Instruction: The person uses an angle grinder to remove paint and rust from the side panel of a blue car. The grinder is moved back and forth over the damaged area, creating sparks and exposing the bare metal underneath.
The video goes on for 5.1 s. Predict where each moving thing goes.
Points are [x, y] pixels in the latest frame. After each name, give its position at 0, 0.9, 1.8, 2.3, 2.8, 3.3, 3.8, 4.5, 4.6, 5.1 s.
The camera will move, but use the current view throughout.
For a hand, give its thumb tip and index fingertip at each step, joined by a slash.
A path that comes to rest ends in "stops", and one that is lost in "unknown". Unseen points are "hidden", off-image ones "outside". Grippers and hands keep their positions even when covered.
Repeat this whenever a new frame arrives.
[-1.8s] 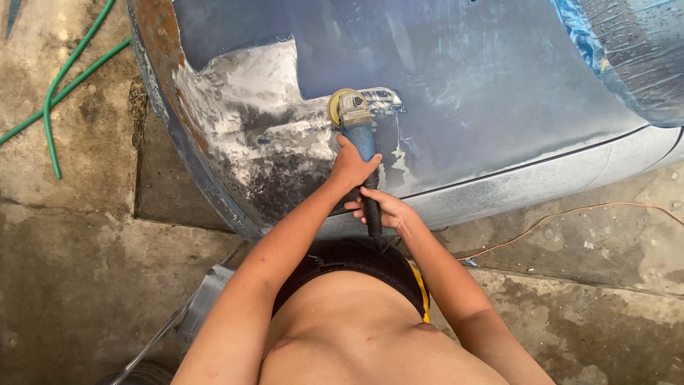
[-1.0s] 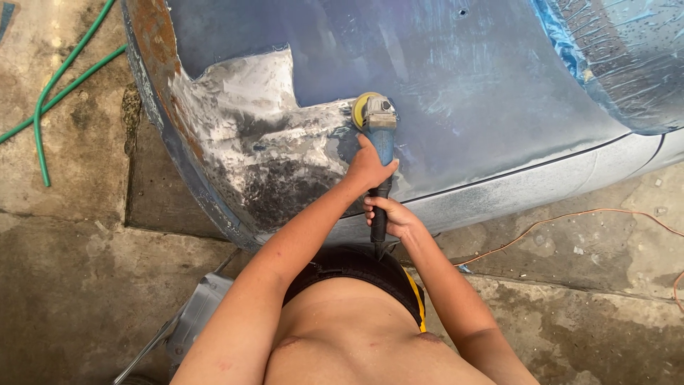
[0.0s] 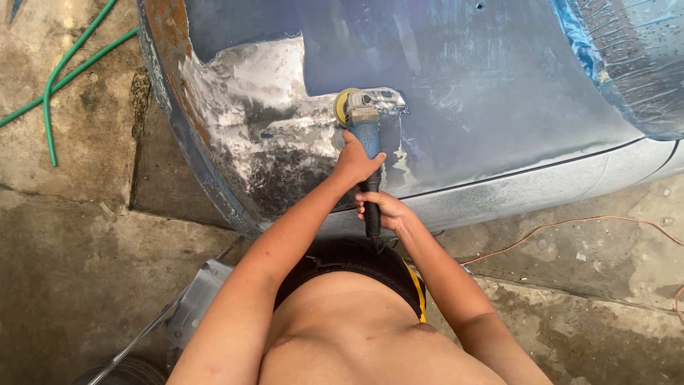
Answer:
blue and black angle grinder with yellow disc: [367, 145] [359, 147] [371, 145] [373, 141] [365, 137] [371, 139] [376, 138] [383, 138] stops
left hand: [386, 154]/[345, 134] [380, 154]/[336, 136] [391, 159]/[384, 123] [393, 160]/[387, 147] [385, 154]/[378, 141] [387, 159]/[383, 145] [392, 160]/[388, 145] [398, 160]/[395, 144] stops
right hand: [354, 195]/[358, 198] [350, 194]/[353, 193] [371, 205]/[375, 206] [383, 201]/[385, 197] [376, 196]/[378, 193] [371, 199]/[374, 195] [374, 197]/[378, 194] [380, 199]/[383, 195] stops

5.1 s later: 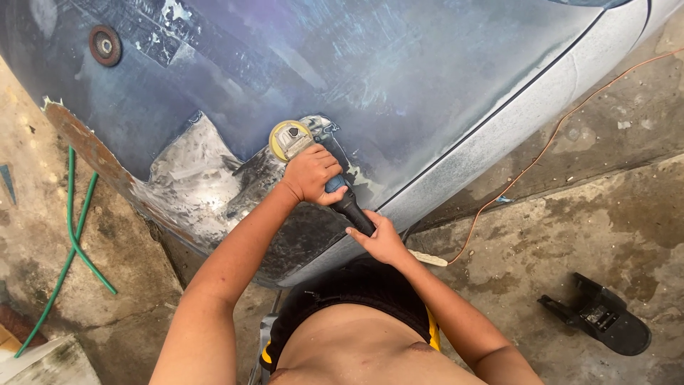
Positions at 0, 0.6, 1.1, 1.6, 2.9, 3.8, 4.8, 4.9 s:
blue and black angle grinder with yellow disc: [323, 174] [326, 171] [326, 171] [327, 171] [340, 172] [343, 166] [331, 171] [331, 174]
left hand: [345, 189]/[335, 173] [349, 187]/[339, 172] [350, 186]/[340, 171] [350, 187]/[340, 172] [364, 188]/[353, 172] [367, 180]/[357, 165] [354, 184]/[345, 170] [354, 188]/[345, 174]
right hand: [350, 230]/[353, 221] [351, 229]/[354, 220] [354, 228]/[357, 219] [353, 228]/[356, 219] [369, 230]/[372, 222] [374, 225]/[374, 216] [363, 228]/[364, 220] [361, 231]/[361, 224]

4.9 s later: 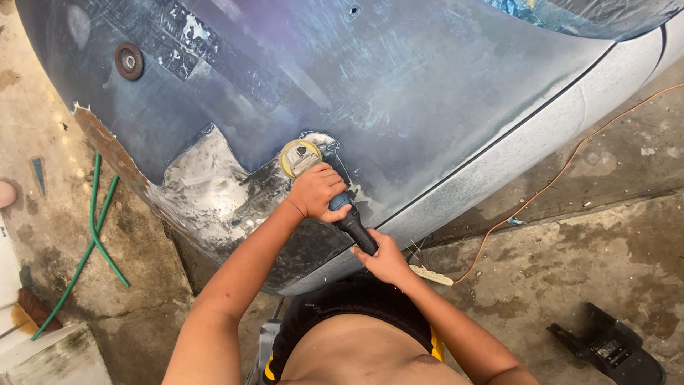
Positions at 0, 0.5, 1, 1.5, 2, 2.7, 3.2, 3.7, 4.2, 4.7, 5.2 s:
blue and black angle grinder with yellow disc: [329, 191] [311, 200] [303, 199] [307, 198] [311, 193] [314, 193] [315, 196] [322, 192] [311, 210] [312, 217] [293, 235]
left hand: [350, 207]/[342, 192] [332, 213]/[324, 199] [324, 212]/[316, 196] [327, 213]/[319, 198] [333, 208]/[324, 193] [335, 208]/[327, 193] [336, 211]/[328, 195] [343, 208]/[334, 192] [311, 224]/[292, 215] [333, 222]/[307, 212] [312, 238]/[295, 233]
right hand: [355, 250]/[356, 242] [340, 256]/[343, 246] [330, 253]/[334, 243] [332, 253]/[336, 244] [338, 250]/[340, 241] [339, 250]/[342, 241] [344, 252]/[347, 240] [350, 252]/[353, 243] [344, 263]/[347, 255] [324, 273]/[332, 275] [318, 279]/[322, 292]

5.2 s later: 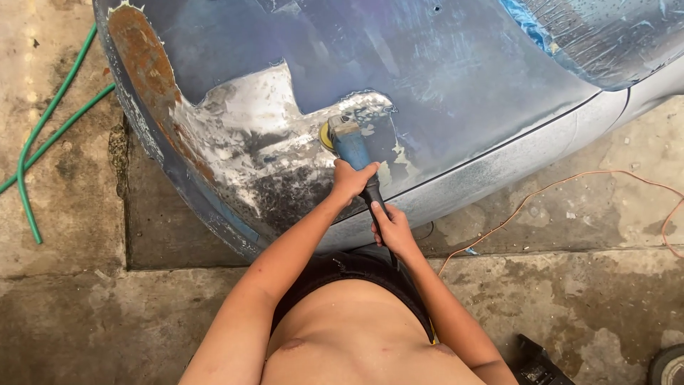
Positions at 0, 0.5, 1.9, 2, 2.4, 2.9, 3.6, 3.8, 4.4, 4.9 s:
blue and black angle grinder with yellow disc: [357, 160] [374, 152] [386, 156] [393, 161] [388, 146] [375, 147] [360, 141] [362, 142] [372, 144] [371, 151]
left hand: [378, 164]/[348, 167] [394, 161]/[363, 159] [407, 158]/[379, 161] [410, 163]/[384, 168] [411, 149]/[384, 154] [403, 148]/[382, 157] [387, 141]/[365, 150] [389, 139]/[365, 147] [400, 145]/[364, 151] [397, 152]/[378, 155]
right hand: [373, 203]/[370, 219] [378, 197]/[373, 203] [407, 198]/[402, 194] [418, 205]/[416, 194] [410, 195]/[411, 172] [393, 193]/[398, 170] [384, 186]/[389, 165] [385, 186]/[389, 164] [395, 194]/[402, 173] [393, 193]/[398, 172]

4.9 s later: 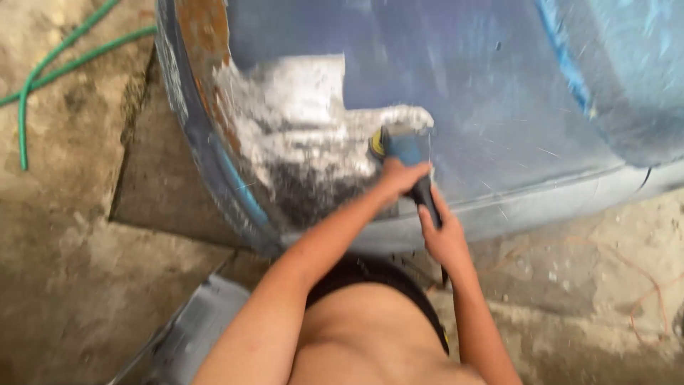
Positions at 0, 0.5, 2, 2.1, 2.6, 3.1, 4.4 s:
blue and black angle grinder with yellow disc: [410, 161] [419, 148] [427, 145] [426, 149] [433, 152] [426, 158] [447, 154]
left hand: [438, 169]/[414, 168] [449, 158]/[416, 158] [451, 152]/[425, 161] [453, 152]/[425, 162] [462, 158]/[427, 164] [458, 166]/[420, 166] [466, 169]/[426, 164]
right hand: [424, 207]/[431, 189] [432, 200]/[441, 183] [439, 192]/[447, 173] [441, 195]/[447, 178] [447, 201]/[455, 185] [443, 204]/[449, 190] [450, 210]/[462, 187]

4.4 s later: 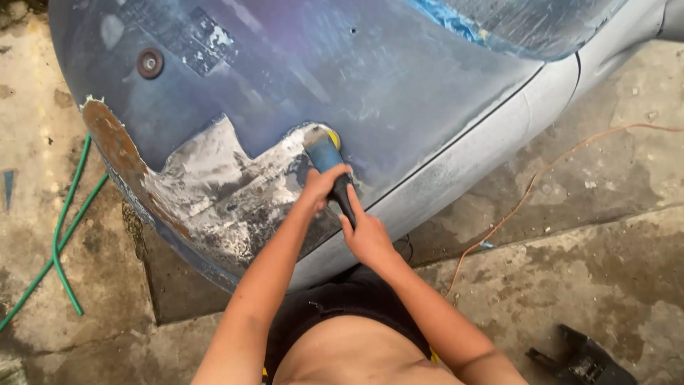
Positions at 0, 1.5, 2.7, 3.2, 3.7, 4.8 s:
blue and black angle grinder with yellow disc: [327, 164] [335, 153] [314, 171] [288, 192] [295, 183] [276, 190]
left hand: [354, 167]/[330, 174] [354, 153]/[334, 162] [334, 169]/[311, 181] [314, 191]/[296, 197] [320, 187]/[304, 193] [300, 194]/[291, 195]
right hand: [343, 218]/[350, 189] [354, 203]/[349, 173] [335, 220]/[330, 191] [301, 249]/[301, 217] [309, 240]/[310, 210] [287, 242]/[294, 213]

